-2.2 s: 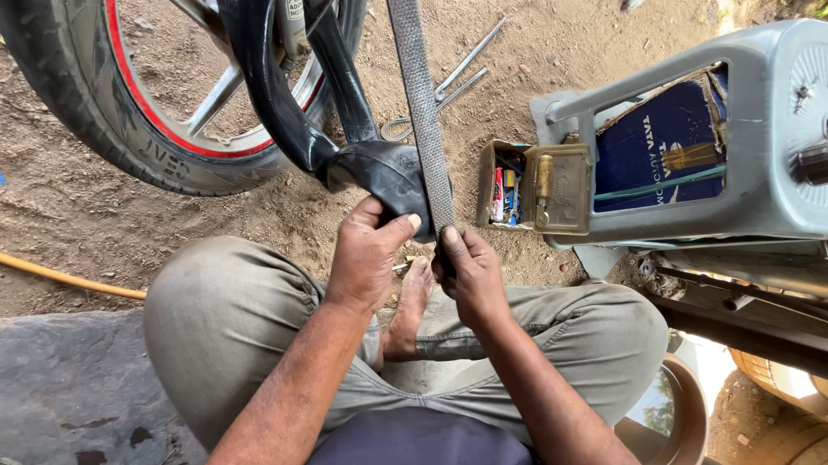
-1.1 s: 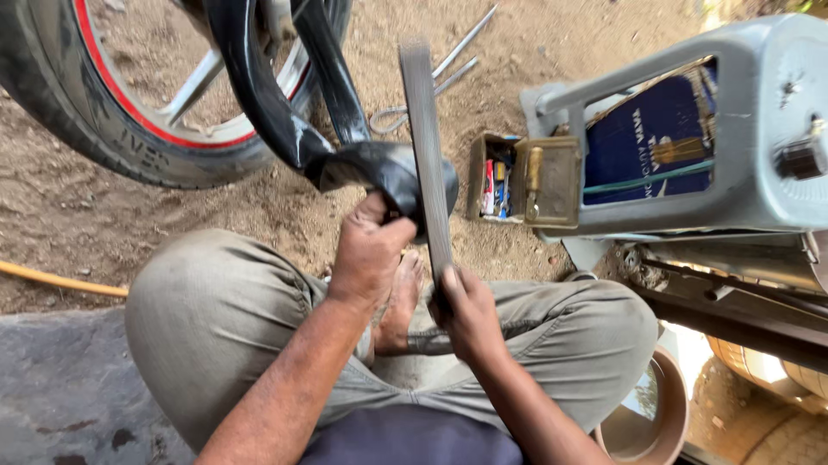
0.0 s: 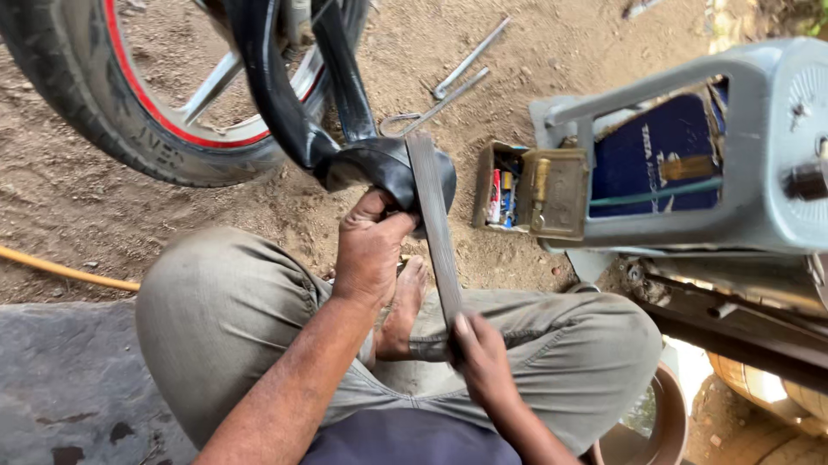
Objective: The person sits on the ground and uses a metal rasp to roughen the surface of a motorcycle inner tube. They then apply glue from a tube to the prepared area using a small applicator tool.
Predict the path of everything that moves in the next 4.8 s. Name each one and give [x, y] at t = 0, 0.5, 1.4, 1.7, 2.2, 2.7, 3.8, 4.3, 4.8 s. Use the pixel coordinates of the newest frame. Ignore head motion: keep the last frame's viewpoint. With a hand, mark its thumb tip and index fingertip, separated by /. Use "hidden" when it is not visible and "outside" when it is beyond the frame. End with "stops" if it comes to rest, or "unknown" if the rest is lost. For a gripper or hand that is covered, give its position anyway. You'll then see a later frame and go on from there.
long metal rasp: [437, 239] [448, 258] [453, 100] [445, 260] [448, 236] [474, 148] [459, 93] [420, 127] [426, 193]
left hand: [414, 215]/[417, 194] [419, 216]/[420, 200] [430, 219]/[436, 209] [416, 210]/[417, 193] [420, 220]/[419, 201] [421, 225]/[428, 192] [419, 217]/[427, 202] stops
right hand: [458, 316]/[451, 334] [473, 327]/[467, 343] [464, 222]/[456, 245] [472, 326]/[467, 344] [474, 317]/[471, 340] [485, 248]/[476, 270] [466, 213]/[457, 238] [438, 243]/[430, 264] [446, 287]/[440, 301]

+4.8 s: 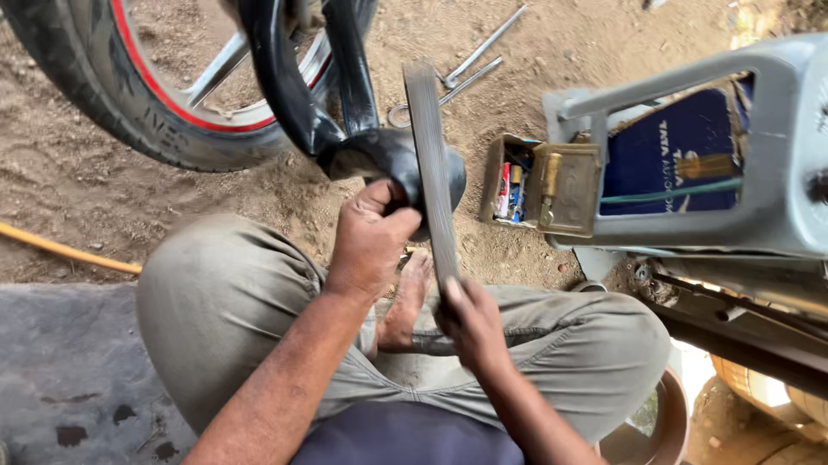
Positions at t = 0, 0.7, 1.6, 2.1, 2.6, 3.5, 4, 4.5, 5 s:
long metal rasp: [433, 187] [439, 99] [457, 252] [461, 195] [467, 120] [440, 217] [454, 261] [463, 226] [458, 111]
black rubber inner tube: [356, 146] [367, 150] [368, 142] [378, 145] [386, 150] [375, 146] [373, 149] [378, 152] [369, 154]
left hand: [419, 212]/[429, 199] [425, 217]/[435, 202] [414, 212]/[423, 188] [427, 218]/[436, 197] [429, 227]/[440, 196] stops
right hand: [451, 283]/[445, 298] [454, 225]/[447, 244] [481, 327]/[474, 346] [487, 284]/[479, 306] [478, 243]/[470, 262] [458, 305]/[450, 326] [471, 333]/[462, 351] [482, 314]/[472, 337] [474, 228]/[466, 247]

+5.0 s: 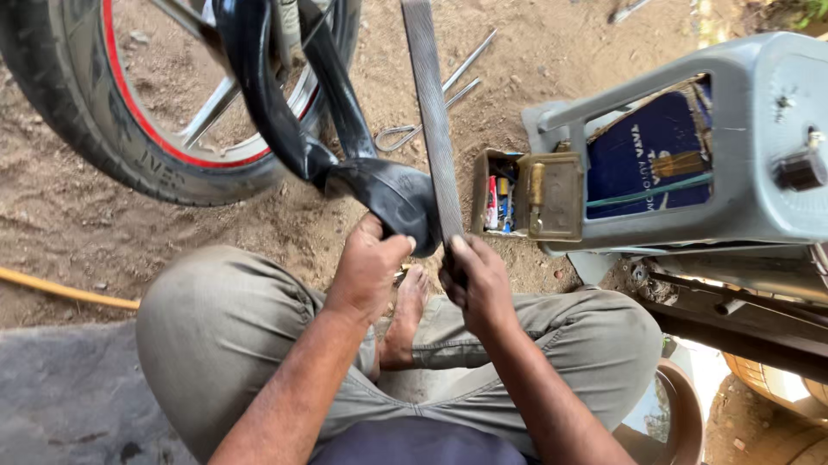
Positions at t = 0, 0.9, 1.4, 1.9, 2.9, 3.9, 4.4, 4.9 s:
long metal rasp: [435, 127] [418, 127] [430, 185] [434, 248] [450, 198] [554, 105] [513, 130] [403, 103]
black rubber inner tube: [352, 173] [356, 174] [355, 170] [340, 166] [350, 172] [335, 171] stops
left hand: [410, 240]/[420, 210] [414, 229]/[416, 209] [419, 230]/[425, 205] [400, 224]/[402, 196] [405, 227]/[409, 201] [348, 191]/[365, 188] [363, 193]/[374, 198] [375, 196]/[388, 197]
right hand: [459, 236]/[454, 255] [447, 245]/[438, 263] [447, 285]/[439, 305] [475, 319]/[477, 338] [497, 282]/[494, 299] [511, 231]/[521, 203] [502, 241]/[472, 255] [430, 219]/[450, 177]

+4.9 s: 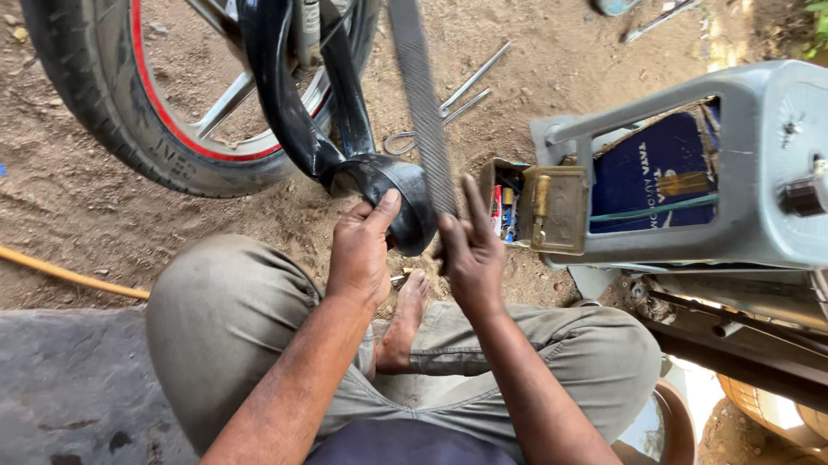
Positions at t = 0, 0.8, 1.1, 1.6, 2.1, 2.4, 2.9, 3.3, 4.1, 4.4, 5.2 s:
long metal rasp: [423, 106] [382, 128] [440, 201] [449, 225] [437, 252] [402, 113] [434, 141] [463, 224] [569, 169] [483, 155] [450, 121]
left hand: [391, 194]/[403, 196] [372, 191]/[389, 194] [383, 190]/[396, 196] [392, 189]/[404, 213] [389, 187]/[406, 199] [389, 193]/[405, 193] [404, 187]/[413, 209] [372, 179]/[392, 190] [410, 232]/[412, 198] [408, 227]/[411, 202] [427, 231]/[432, 215]
right hand: [443, 220]/[464, 181] [431, 266]/[435, 232] [463, 295]/[467, 261] [468, 319]/[472, 287] [457, 328]/[459, 295] [429, 236]/[440, 201] [448, 244]/[457, 210] [465, 308]/[466, 288] [552, 221]/[511, 234] [496, 268]/[477, 263] [463, 251]/[472, 219]

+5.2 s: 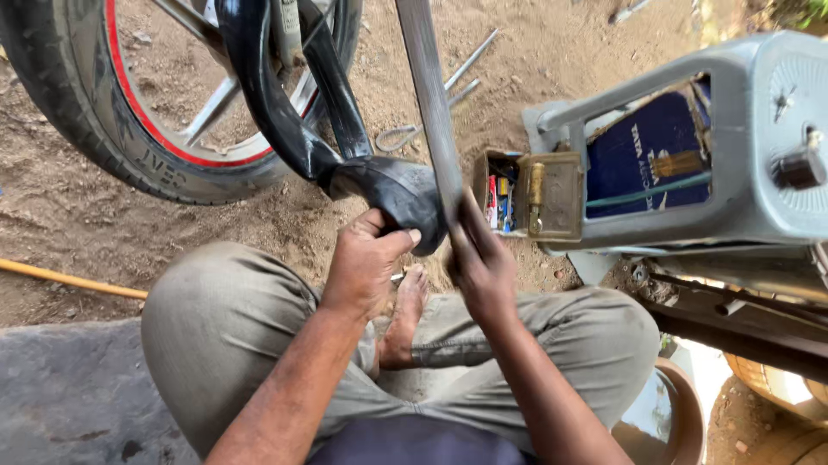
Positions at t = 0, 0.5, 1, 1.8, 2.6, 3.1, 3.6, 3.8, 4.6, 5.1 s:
long metal rasp: [435, 119] [424, 111] [416, 150] [443, 165] [430, 204] [417, 137] [412, 151] [431, 132] [453, 268] [449, 230]
left hand: [417, 231]/[421, 214] [417, 237]/[423, 219] [413, 232]/[417, 218] [422, 234]/[421, 209] [406, 230]/[404, 209] [415, 227]/[416, 211] [409, 222]/[410, 207] stops
right hand: [457, 249]/[464, 216] [442, 227]/[447, 195] [436, 251]/[443, 216] [469, 253]/[473, 221] [461, 290]/[461, 257] [443, 242]/[449, 206] [440, 258]/[445, 225] [455, 234]/[459, 200] [482, 341]/[485, 308] [480, 309]/[484, 281]

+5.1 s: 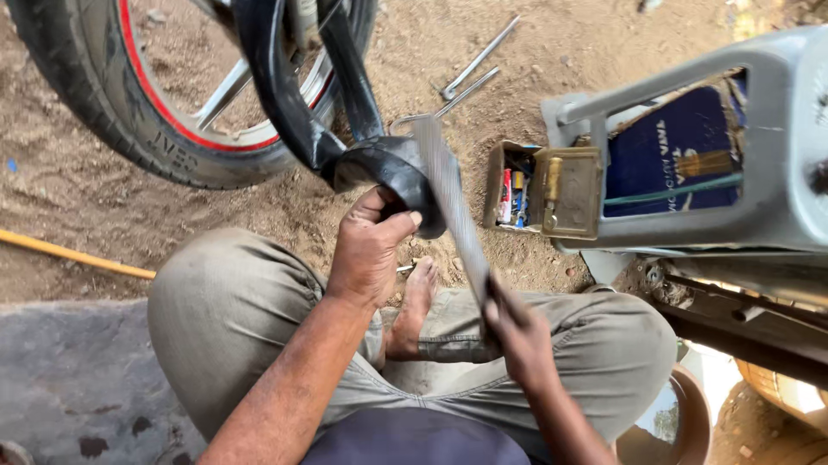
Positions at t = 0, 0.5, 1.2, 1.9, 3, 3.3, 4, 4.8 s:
long metal rasp: [457, 220] [455, 147] [461, 217] [441, 229] [450, 253] [441, 86] [453, 139] [450, 231]
left hand: [418, 213]/[419, 188] [419, 214]/[419, 196] [424, 223]/[428, 204] [410, 219]/[413, 201] [410, 217]/[413, 196] [411, 221]/[417, 194] [410, 221]/[418, 191] [412, 225]/[418, 205]
right hand: [486, 302]/[491, 273] [472, 253]/[481, 222] [493, 304]/[496, 271] [469, 314]/[471, 278] [476, 327]/[479, 294] [461, 209]/[467, 175] [482, 241]/[485, 208] [474, 316]/[476, 284]

